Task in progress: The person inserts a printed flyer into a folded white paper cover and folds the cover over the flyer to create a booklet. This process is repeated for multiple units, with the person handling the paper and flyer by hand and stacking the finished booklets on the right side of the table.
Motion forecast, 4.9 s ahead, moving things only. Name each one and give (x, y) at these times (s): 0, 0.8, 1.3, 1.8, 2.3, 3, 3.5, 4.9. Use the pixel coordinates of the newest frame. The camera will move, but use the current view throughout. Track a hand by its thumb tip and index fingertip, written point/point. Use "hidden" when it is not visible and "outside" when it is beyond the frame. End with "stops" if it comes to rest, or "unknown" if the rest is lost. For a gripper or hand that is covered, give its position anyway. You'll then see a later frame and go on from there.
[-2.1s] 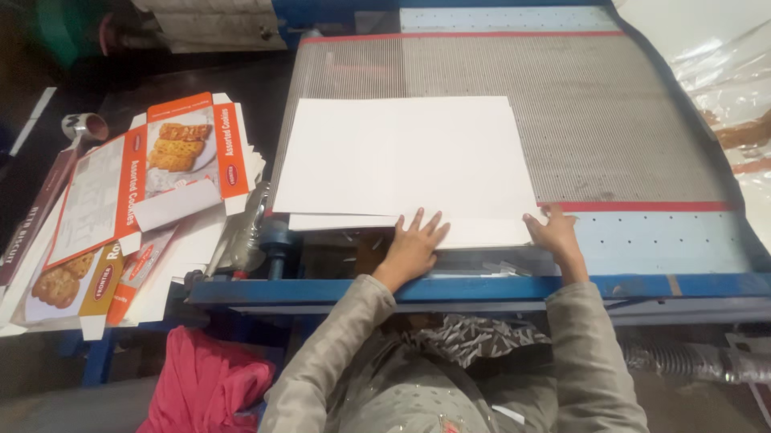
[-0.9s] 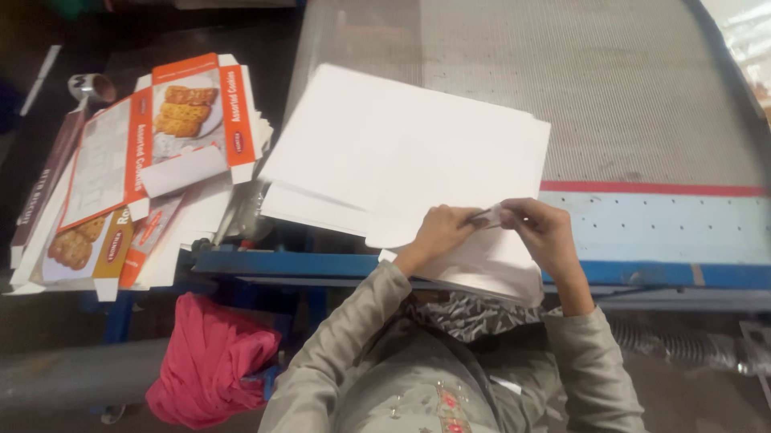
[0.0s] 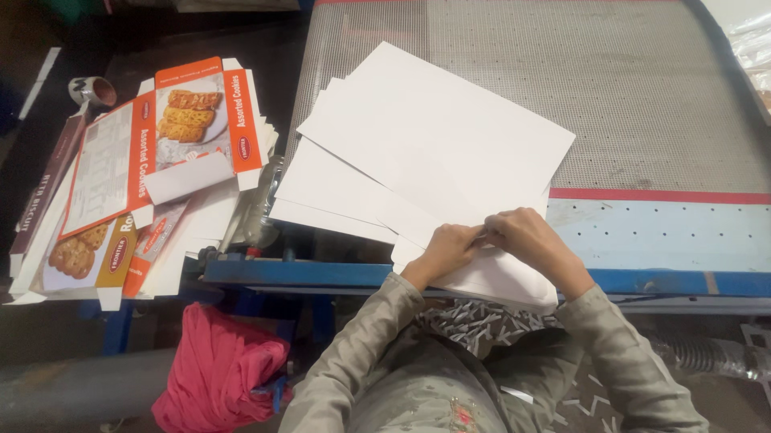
white and blue printed paper folder: (436, 144) (438, 150) (441, 149) (438, 148) (436, 147) (433, 156) (410, 150) (405, 130)
left hand: (488, 240)/(490, 232) (488, 241)/(489, 231) (488, 244)/(488, 236) (485, 241)/(488, 230) (483, 241)/(481, 239) (505, 226)/(500, 222) (441, 196)/(430, 186) (452, 208)/(457, 194)
right hand: (489, 234)/(496, 235) (496, 229)/(491, 226) (496, 232)/(498, 233) (496, 232)/(492, 223) (504, 231)/(514, 223) (516, 232)/(521, 220) (543, 206)/(544, 205) (444, 172)/(455, 138)

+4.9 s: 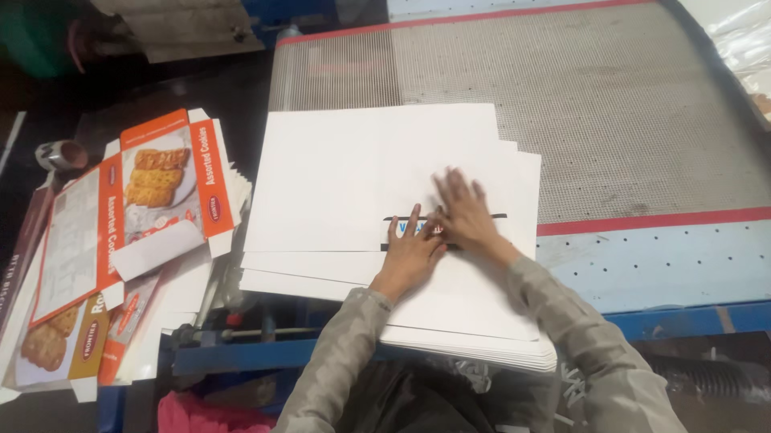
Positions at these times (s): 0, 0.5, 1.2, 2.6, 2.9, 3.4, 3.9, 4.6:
white and blue printed paper folder: (381, 177) (381, 175) (384, 182) hidden (660, 188) (653, 201) stops
white and blue printed paper folder: hidden hidden hidden (385, 219) (384, 213) (360, 195) (347, 200) (340, 187)
stack of white paper sheets: (392, 247) (392, 247) (392, 247) (387, 233) (385, 231) (359, 216) (352, 213) (352, 213)
left hand: (441, 250)/(445, 233) (424, 239)/(427, 213) (418, 260)/(404, 222) (359, 287)/(337, 278) (368, 293)/(355, 287) (375, 283)/(364, 261) (450, 314)/(432, 258) (439, 255)/(440, 246)
right hand: (429, 212)/(438, 174) (442, 200)/(460, 164) (472, 266)/(473, 231) unknown

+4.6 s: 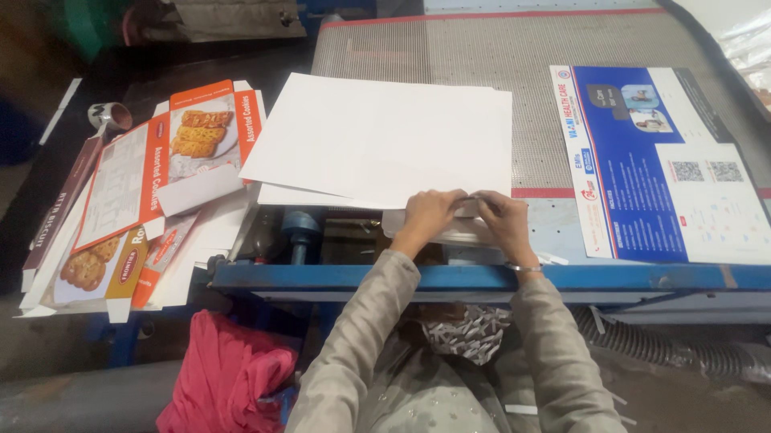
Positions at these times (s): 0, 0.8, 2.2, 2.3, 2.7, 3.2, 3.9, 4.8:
white and blue printed paper folder: (383, 138) (386, 138) (370, 143) (368, 141) (369, 148) (374, 155) (375, 144) (378, 134)
left hand: (465, 202)/(465, 196) (461, 209)/(472, 191) (469, 191)/(468, 188) (469, 190)/(468, 188) (440, 183)/(415, 162) (421, 184)/(391, 165) (420, 192)/(425, 167) (449, 183)/(452, 163)
right hand: (480, 201)/(477, 192) (486, 197)/(487, 192) (487, 194)/(490, 182) (482, 191)/(485, 181) (489, 192)/(492, 193) (496, 185)/(500, 189) (402, 190)/(404, 165) (439, 157)/(447, 125)

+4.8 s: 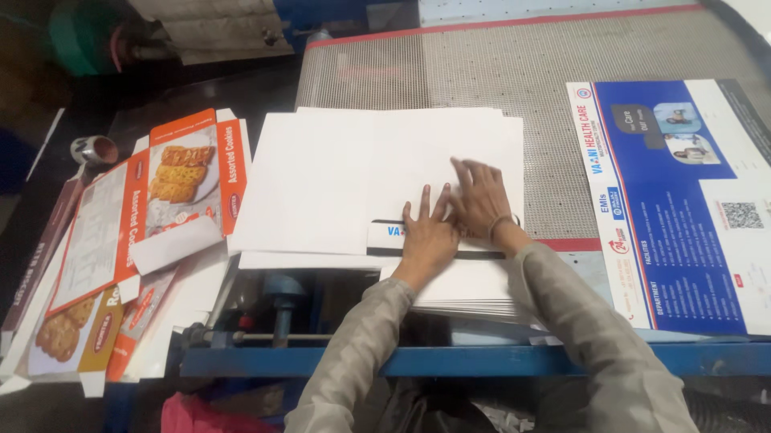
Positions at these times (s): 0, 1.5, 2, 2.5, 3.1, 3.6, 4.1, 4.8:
white and blue printed paper folder: (371, 180) (415, 174) (548, 183) (695, 193) (700, 203) stops
left hand: (459, 228)/(461, 203) (402, 222)/(400, 213) (431, 239)/(391, 188) (470, 307)/(458, 236) (486, 320)/(481, 257) (461, 261)/(477, 250) (471, 275)/(496, 250) (473, 272)/(506, 249)
right hand: (445, 198)/(453, 161) (499, 267)/(508, 275) unknown

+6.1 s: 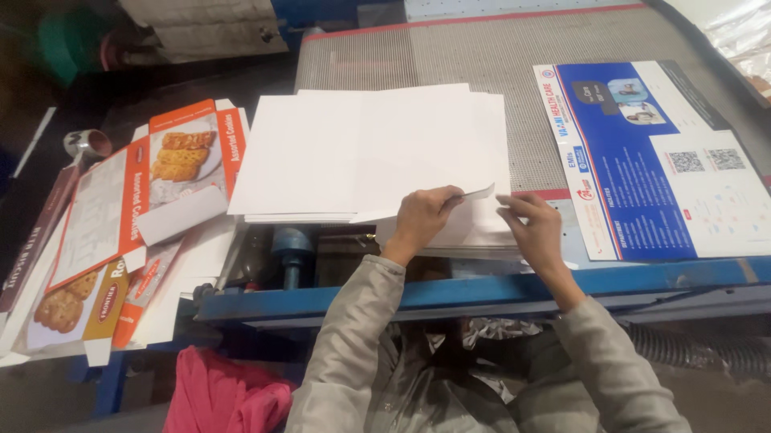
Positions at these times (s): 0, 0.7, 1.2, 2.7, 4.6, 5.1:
white and blue printed paper folder: (365, 154) (366, 159) (373, 154) (371, 162) (640, 155) (640, 155)
left hand: (462, 198)/(462, 194) (424, 195)/(396, 168) (426, 198)/(411, 164) (359, 196)/(344, 177) (447, 221)/(424, 174) (462, 261)/(449, 208)
right hand: (498, 210)/(498, 196) (495, 211)/(495, 209) (393, 212)/(381, 180) (459, 223)/(454, 195) unknown

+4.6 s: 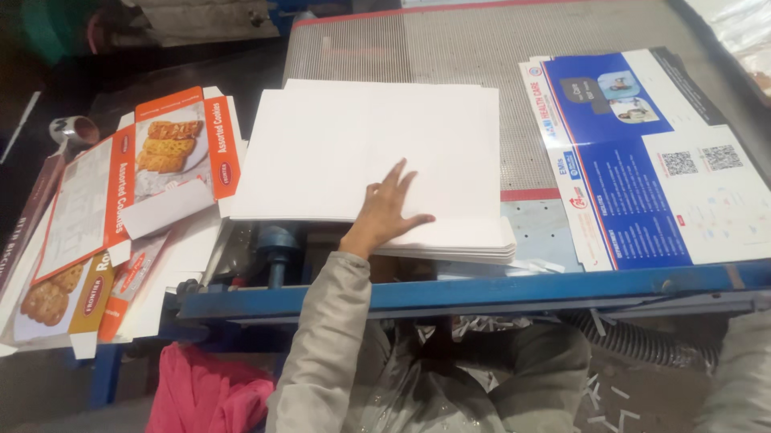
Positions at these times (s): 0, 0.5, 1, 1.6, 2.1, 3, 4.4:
white and blue printed paper folder: (370, 154) (370, 154) (367, 155) (361, 152) (360, 143) (353, 144) (350, 147)
left hand: (434, 221)/(412, 172) (450, 262)/(437, 206) (447, 254)/(442, 221) (463, 202)/(456, 200) (461, 200)/(460, 195) (460, 199)/(471, 190) (461, 196)/(467, 188)

